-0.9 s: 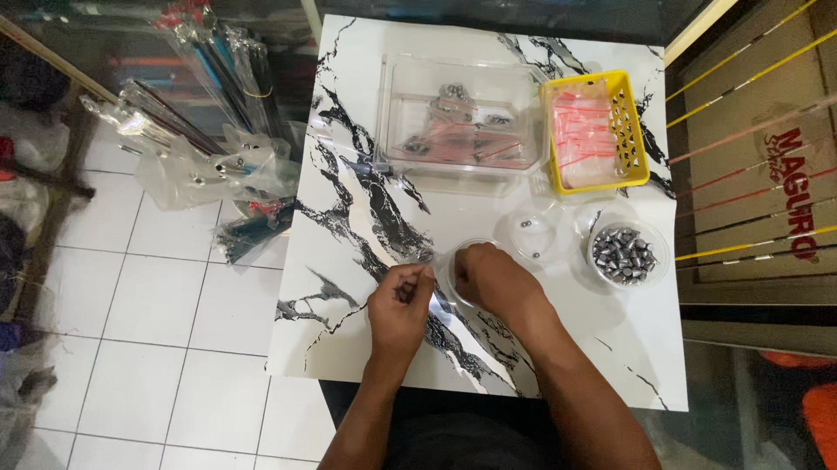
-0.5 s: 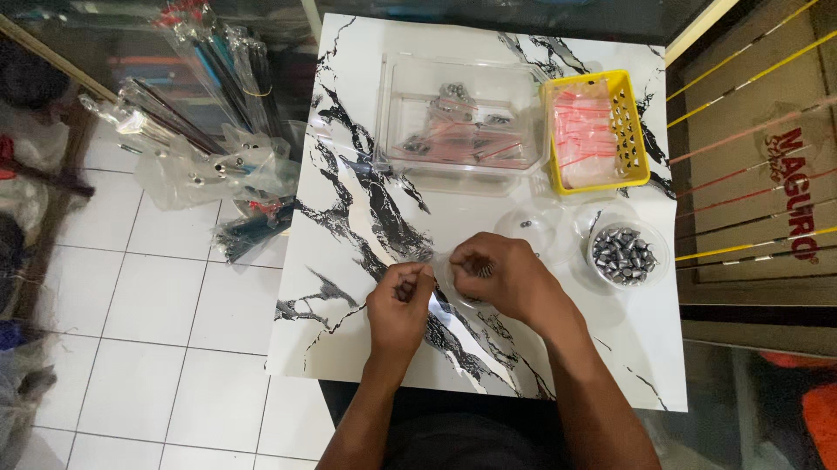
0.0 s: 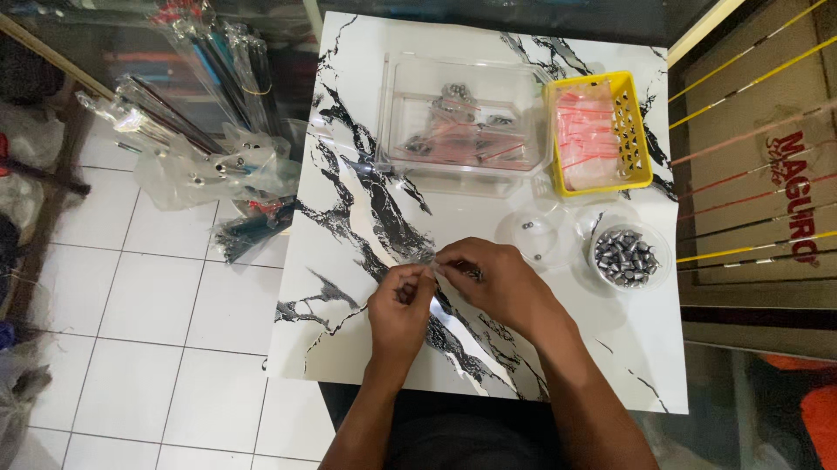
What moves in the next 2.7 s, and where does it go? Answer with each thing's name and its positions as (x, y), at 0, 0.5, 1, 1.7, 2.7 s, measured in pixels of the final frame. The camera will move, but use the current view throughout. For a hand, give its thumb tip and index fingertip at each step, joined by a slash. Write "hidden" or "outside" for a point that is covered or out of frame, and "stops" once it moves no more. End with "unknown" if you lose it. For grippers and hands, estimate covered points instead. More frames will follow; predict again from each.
right hand: (443, 271)/(434, 259) (460, 289)/(452, 276) (476, 292)/(464, 269) (467, 280)/(457, 275) (445, 270)/(429, 256)

